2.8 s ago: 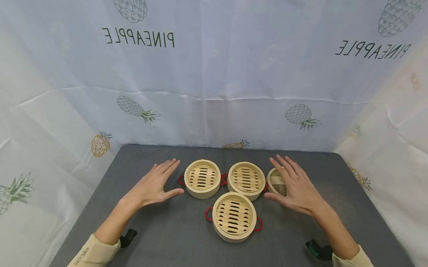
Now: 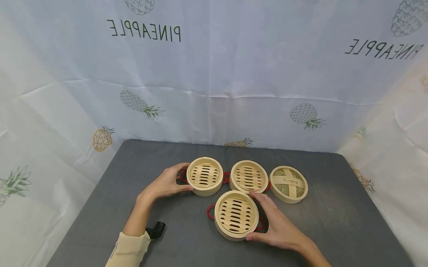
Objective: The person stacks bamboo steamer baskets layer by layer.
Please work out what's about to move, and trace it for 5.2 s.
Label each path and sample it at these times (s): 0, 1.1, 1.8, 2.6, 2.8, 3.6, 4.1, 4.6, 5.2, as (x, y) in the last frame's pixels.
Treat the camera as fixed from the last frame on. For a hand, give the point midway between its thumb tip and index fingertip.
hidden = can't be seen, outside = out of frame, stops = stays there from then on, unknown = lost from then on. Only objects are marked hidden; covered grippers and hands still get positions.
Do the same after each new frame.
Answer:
bamboo steamer basket with red handles: (236, 215) (234, 216) (233, 217) (230, 209) (228, 202) (220, 185) (216, 180) (214, 177) (211, 174)
right hand: (247, 216) (237, 220) (236, 219) (234, 210) (232, 203) (224, 187) (220, 179) (218, 176) (215, 172)

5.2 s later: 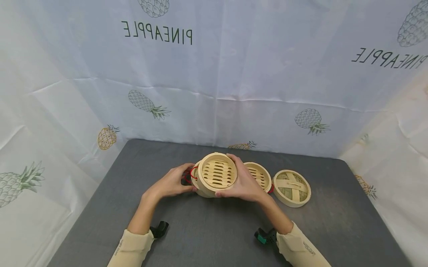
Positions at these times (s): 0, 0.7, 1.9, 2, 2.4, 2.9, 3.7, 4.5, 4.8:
right hand: (221, 173) (218, 171) (213, 169) (213, 168) (212, 168) (212, 168) (212, 168) (217, 168) (220, 169)

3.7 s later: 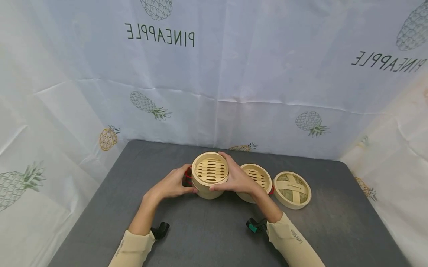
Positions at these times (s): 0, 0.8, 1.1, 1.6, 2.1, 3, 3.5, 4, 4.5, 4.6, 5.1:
right hand: (213, 169) (218, 169) (221, 171) (230, 170) (243, 170) (253, 174) (251, 180) (252, 181) (254, 181) (255, 181) (257, 184)

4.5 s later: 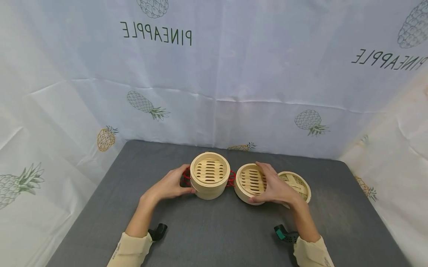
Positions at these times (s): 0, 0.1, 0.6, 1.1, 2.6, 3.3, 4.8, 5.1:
bamboo steamer basket with red handles: (253, 183) (253, 184) (255, 187) (256, 188) (253, 175) (242, 169) (218, 162) (216, 162)
right hand: (253, 181) (254, 181) (256, 184) (256, 186) (253, 175) (242, 170) (220, 162) (217, 161)

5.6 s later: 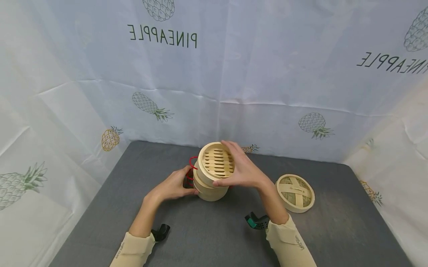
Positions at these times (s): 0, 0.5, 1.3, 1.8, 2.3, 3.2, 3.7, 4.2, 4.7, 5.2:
right hand: (217, 162) (215, 162) (213, 163) (213, 163) (212, 163) (212, 163) (211, 164) (212, 163) (223, 166) (247, 170)

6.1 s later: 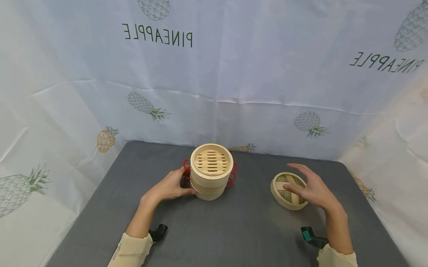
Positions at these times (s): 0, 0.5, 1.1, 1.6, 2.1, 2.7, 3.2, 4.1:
woven bamboo steamer lid: (290, 191) (290, 191) (291, 189) (289, 188) (285, 184) (277, 179) (269, 174) (254, 160)
right hand: (288, 176) (292, 185) (294, 187) (293, 187) (290, 182) (285, 176) (277, 171) (263, 156)

